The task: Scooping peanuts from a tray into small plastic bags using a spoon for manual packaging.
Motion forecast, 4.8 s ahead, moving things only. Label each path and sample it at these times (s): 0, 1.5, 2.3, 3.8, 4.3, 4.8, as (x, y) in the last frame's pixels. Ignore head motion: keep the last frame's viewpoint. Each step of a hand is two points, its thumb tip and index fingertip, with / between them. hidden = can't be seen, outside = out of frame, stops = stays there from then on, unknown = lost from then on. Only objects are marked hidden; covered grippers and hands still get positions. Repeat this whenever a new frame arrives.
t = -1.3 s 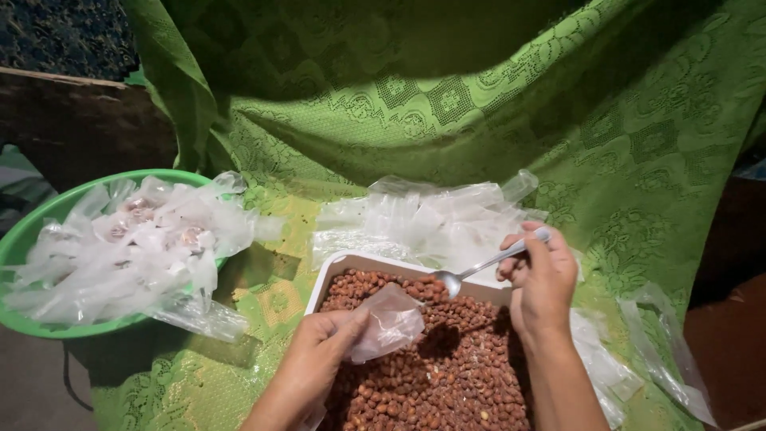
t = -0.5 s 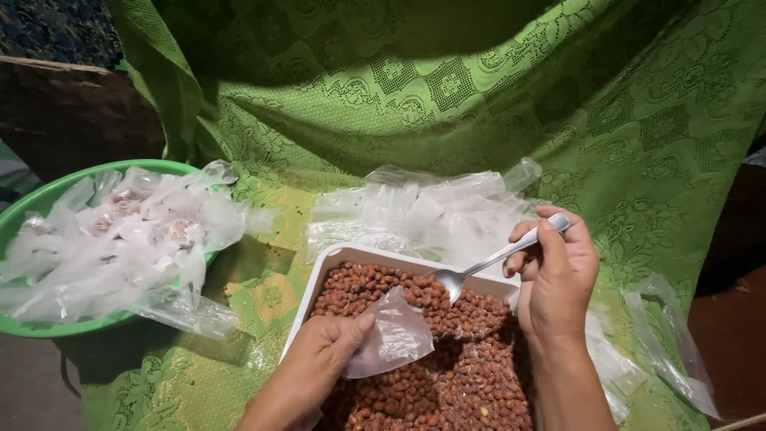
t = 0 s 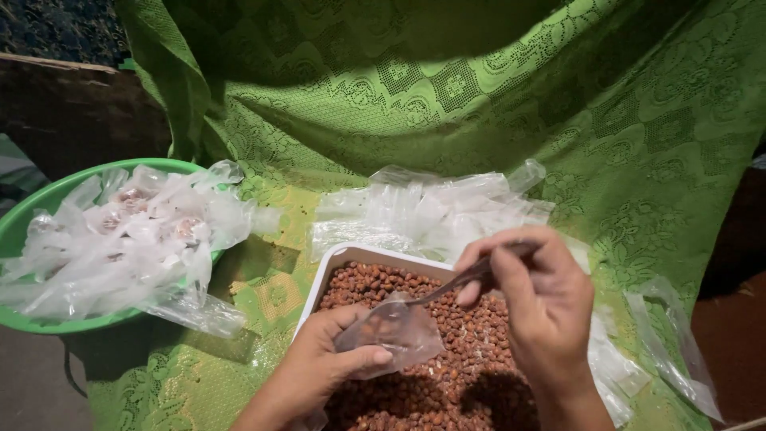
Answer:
metal spoon: (449, 287) (436, 367) stops
small clear plastic bag: (390, 339) (471, 243) (479, 266) (452, 266) (454, 250) (431, 263)
left hand: (391, 355)/(385, 343) (460, 303)/(480, 291) (458, 288)/(442, 309) (428, 297)/(426, 301) (419, 298)/(419, 303) (406, 335)/(406, 330)
right hand: (505, 248)/(493, 244) (509, 181)/(504, 185) (515, 208)/(496, 241) (452, 234)/(422, 249) (418, 247)/(388, 259) (380, 295)/(355, 306)

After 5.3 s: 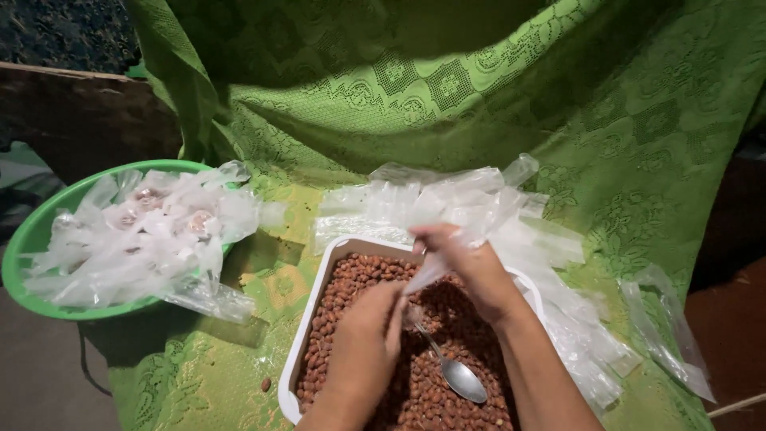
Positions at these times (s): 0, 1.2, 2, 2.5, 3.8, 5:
small clear plastic bag: (431, 269) (439, 257) (433, 265) (456, 208) (438, 265) hidden
left hand: (407, 310)/(414, 306) (404, 305)/(409, 292) (415, 312)/(409, 297) (423, 226)/(418, 220) (434, 248)/(438, 229) (339, 192)/(336, 194)
right hand: (438, 238)/(413, 238) (392, 273)/(397, 299) (435, 229)/(416, 236) (496, 185)/(483, 199) (436, 227)/(440, 224) (482, 253)/(479, 252)

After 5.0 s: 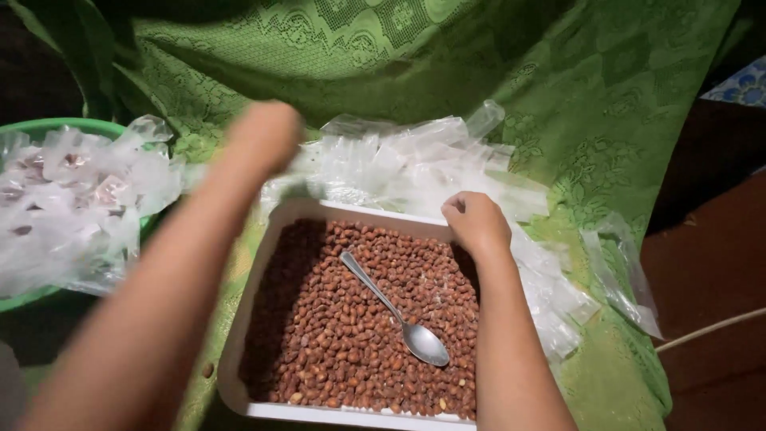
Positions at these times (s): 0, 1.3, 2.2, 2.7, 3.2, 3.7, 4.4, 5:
metal spoon: (394, 310) (394, 310) (355, 234) (466, 175) (476, 178) (482, 174) (485, 182) (476, 178)
small clear plastic bag: hidden (304, 186) (321, 191) (355, 215) (370, 222) (375, 233) (378, 227) (387, 245)
left hand: (285, 151)/(282, 153) (361, 188)/(352, 183) (343, 209)/(328, 176) (364, 240)/(356, 199) (367, 244)/(364, 198) (380, 261)/(378, 212) (378, 253)/(373, 206) (382, 275)/(387, 224)
right hand: (445, 210)/(443, 209) (398, 223)/(401, 220) (370, 199)/(370, 205) (509, 144)/(507, 138) (521, 143)/(518, 137) (531, 139)/(529, 133) (535, 142)/(530, 136) (528, 140)/(522, 135)

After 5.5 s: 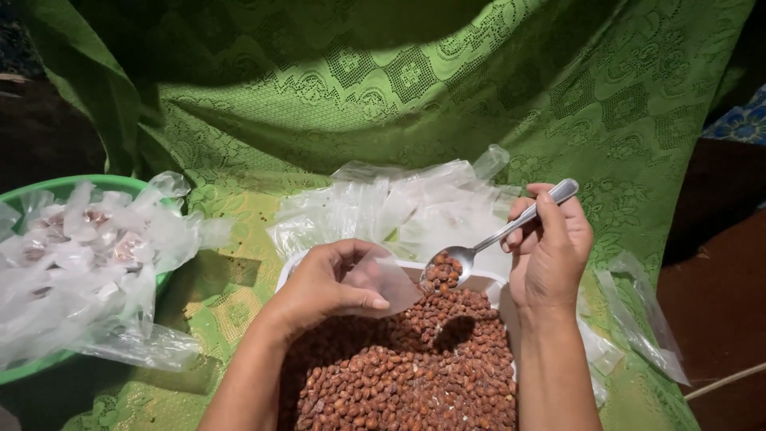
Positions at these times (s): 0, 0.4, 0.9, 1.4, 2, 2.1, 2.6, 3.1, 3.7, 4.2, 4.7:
metal spoon: (497, 236) (488, 240) (476, 240) (460, 224) (426, 374) stops
small clear plastic bag: (383, 283) (381, 284) (388, 290) (389, 280) (379, 262) (386, 263) (404, 268) (434, 262) (445, 279) (440, 275) (455, 259)
left hand: (387, 310)/(383, 253) (387, 313)/(383, 256) (389, 320)/(388, 261) (395, 310)/(397, 263) (398, 296)/(393, 246) (410, 307)/(402, 254) (431, 307)/(431, 283) (447, 284)/(444, 301) (452, 302)/(459, 312) (445, 294)/(450, 313) (438, 275)/(438, 296)
right hand: (545, 194)/(536, 188) (535, 195)/(526, 190) (520, 197)/(512, 192) (521, 197)/(502, 201) (402, 256)/(400, 253) (410, 260)/(407, 255) (421, 246)/(418, 256) (471, 232)/(479, 242) (485, 224)/(489, 233) (482, 226)/(483, 235) (475, 202)/(461, 228)

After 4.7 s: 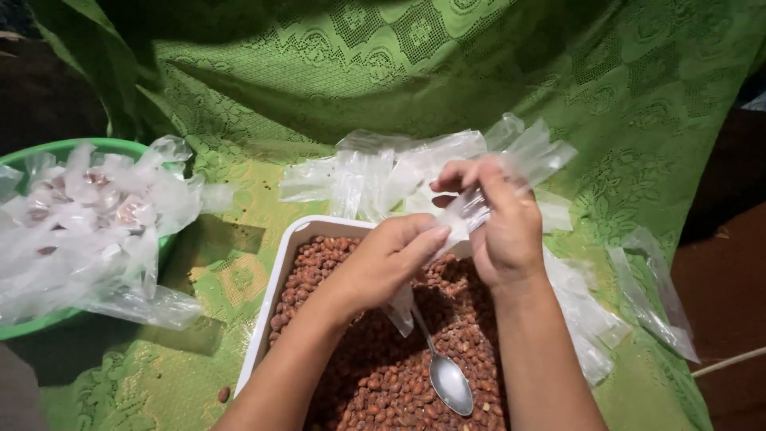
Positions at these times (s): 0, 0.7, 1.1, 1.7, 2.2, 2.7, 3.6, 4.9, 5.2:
small clear plastic bag: (461, 221) (463, 202) (468, 207) (456, 206) (384, 216) (372, 207) hidden hidden hidden
small clear plastic bag: hidden hidden hidden hidden hidden hidden hidden (409, 155) (381, 163)
left hand: (443, 237)/(442, 259) (428, 239)/(445, 251) (437, 239)/(424, 251) (422, 221)/(413, 239) (372, 182)/(374, 183) (359, 180)/(361, 180) (108, 159)/(79, 165) (399, 162)/(391, 152) (353, 158)/(345, 148)
right hand: (484, 162)/(468, 189) (415, 202)/(402, 181) (534, 147)/(496, 175) (484, 158)/(459, 193) (381, 229)/(387, 256) (375, 245)/(375, 257) (526, 156)/(519, 157) (427, 187)/(433, 164) (413, 222)/(410, 217)

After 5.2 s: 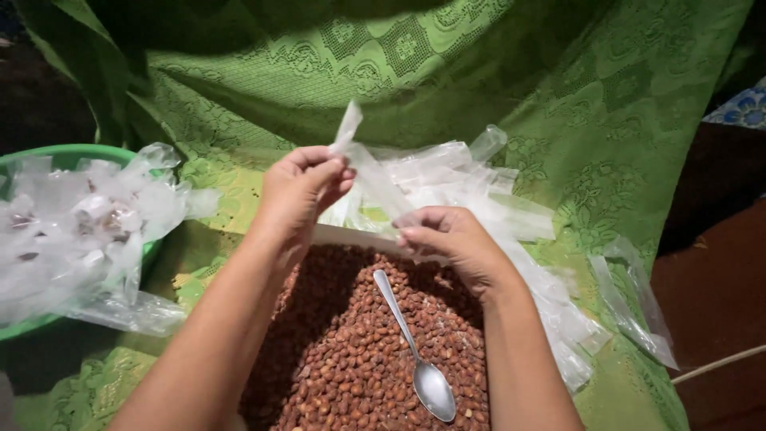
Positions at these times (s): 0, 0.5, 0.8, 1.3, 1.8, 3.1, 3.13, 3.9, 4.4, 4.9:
metal spoon: (412, 345) (412, 345) (412, 345) (412, 345) (412, 345) (412, 345) (412, 345) (412, 345) (412, 345) (406, 324)
small clear plastic bag: (371, 174) (375, 231) (389, 234) (387, 221) (375, 228) (392, 243) (391, 243) (375, 273) (384, 239) (338, 293)
left hand: (344, 169)/(336, 159) (386, 241)/(377, 207) (380, 245)/(381, 233) (392, 234)/(387, 236) (383, 247)/(373, 224) (390, 228)/(397, 222) (386, 224)/(395, 220) (385, 243)/(386, 248) (371, 233)/(375, 239) (348, 224)/(345, 225)
right hand: (403, 232)/(399, 227) (397, 237)/(395, 220) (399, 228)/(400, 205) (406, 217)/(417, 164) (379, 301)/(378, 278) (420, 229)/(413, 233) (420, 230)/(413, 233) (402, 244)/(398, 239) (404, 246)/(404, 241) (388, 296)/(387, 289)

